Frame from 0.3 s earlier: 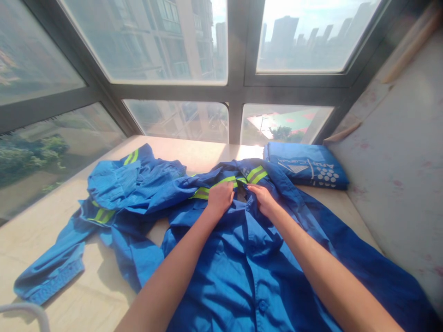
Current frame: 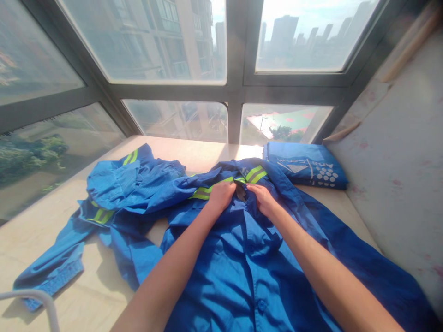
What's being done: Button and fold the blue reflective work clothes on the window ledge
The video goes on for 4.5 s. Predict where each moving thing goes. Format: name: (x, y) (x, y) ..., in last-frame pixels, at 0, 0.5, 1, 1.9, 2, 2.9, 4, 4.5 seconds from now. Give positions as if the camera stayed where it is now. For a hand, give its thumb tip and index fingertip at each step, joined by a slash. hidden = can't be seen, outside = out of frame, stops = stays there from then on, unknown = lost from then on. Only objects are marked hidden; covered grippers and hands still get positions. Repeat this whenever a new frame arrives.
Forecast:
right hand: (245, 186)/(243, 185) (241, 189)/(240, 188) (242, 185)/(240, 186) (238, 191)/(235, 186) (238, 191)/(236, 186) (240, 191)/(235, 186) (236, 194)/(231, 187) (235, 187)/(234, 190)

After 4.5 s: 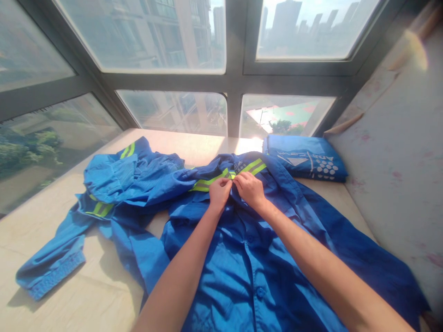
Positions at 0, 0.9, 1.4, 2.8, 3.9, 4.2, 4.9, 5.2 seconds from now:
blue work shirt with reflective chest stripes: (244, 249) (246, 249) (246, 249) (246, 249) (246, 249) (245, 249) (242, 237) (242, 235)
left hand: (231, 182)/(233, 182) (236, 179)/(232, 181) (234, 182)/(230, 183) (234, 184)/(231, 184) (234, 186)/(231, 184) (226, 188)/(227, 185) (195, 169)/(192, 170) (189, 161)/(184, 161)
right hand: (235, 180)/(234, 183) (237, 182)/(233, 182) (234, 185)/(232, 184) (234, 182)/(233, 184) (231, 178)/(233, 186) (240, 183)/(239, 187) (261, 151)/(258, 151) (270, 143)/(267, 142)

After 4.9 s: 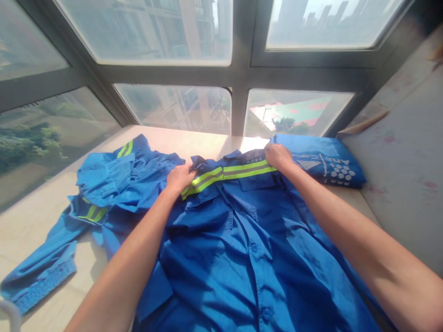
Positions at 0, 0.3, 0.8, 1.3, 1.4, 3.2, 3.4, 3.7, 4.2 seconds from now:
blue work shirt with reflective chest stripes: (246, 244) (246, 243) (248, 257) (250, 263) (249, 264) (245, 230) (245, 237) (247, 242) (245, 241)
left hand: (196, 171)/(192, 171) (189, 163)/(184, 162) (183, 219)/(190, 199) (183, 242)/(204, 213) (187, 239)/(199, 204) unknown
right hand: (268, 152)/(265, 151) (279, 144)/(275, 142) (296, 204)/(286, 203) (279, 210)/(265, 201) (266, 208)/(259, 195) (357, 316)/(352, 285) outside/(356, 319) outside/(375, 315) outside/(356, 309)

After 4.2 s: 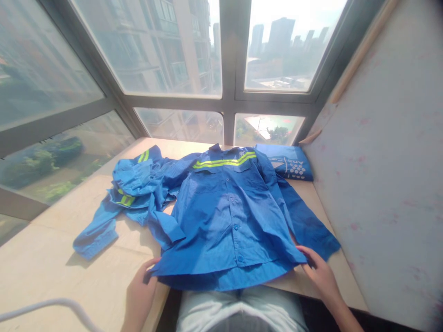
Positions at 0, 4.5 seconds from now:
blue work shirt with reflective chest stripes: (232, 217) (225, 208)
left hand: (155, 274)/(160, 261) (204, 149)/(205, 152)
right hand: (300, 259)/(296, 248) (232, 196)/(227, 196)

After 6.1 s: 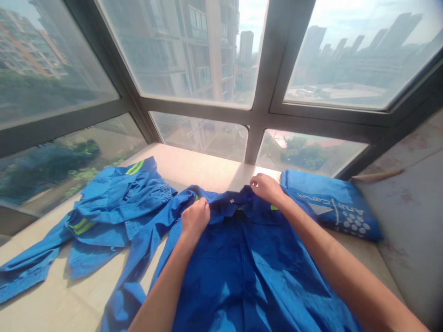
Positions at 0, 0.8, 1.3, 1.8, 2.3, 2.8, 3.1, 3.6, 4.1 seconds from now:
blue work shirt with reflective chest stripes: (242, 263) (241, 269) (242, 265) (239, 248) (242, 252) (241, 252) (241, 250) stops
left hand: (206, 205)/(206, 207) (212, 211)/(214, 208) (210, 202)/(210, 200) (227, 162)/(226, 154) (222, 181)/(225, 176) (219, 180)/(222, 182) (221, 176)/(218, 175) (229, 178)/(228, 179) (227, 180)/(226, 181)
right hand: (254, 185)/(251, 186) (259, 201)/(261, 202) (270, 200)/(271, 202) unknown

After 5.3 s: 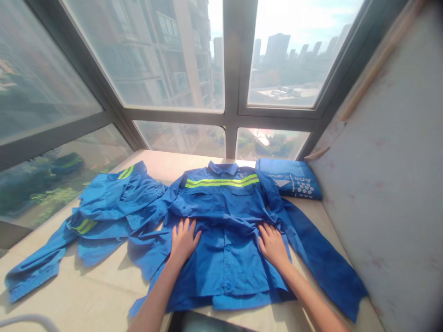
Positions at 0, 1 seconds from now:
blue work shirt with reflective chest stripes: (227, 235) (228, 244)
left hand: (198, 234)/(198, 222) (146, 331)/(157, 313)
right hand: (261, 238)/(257, 226) (317, 307)/(306, 292)

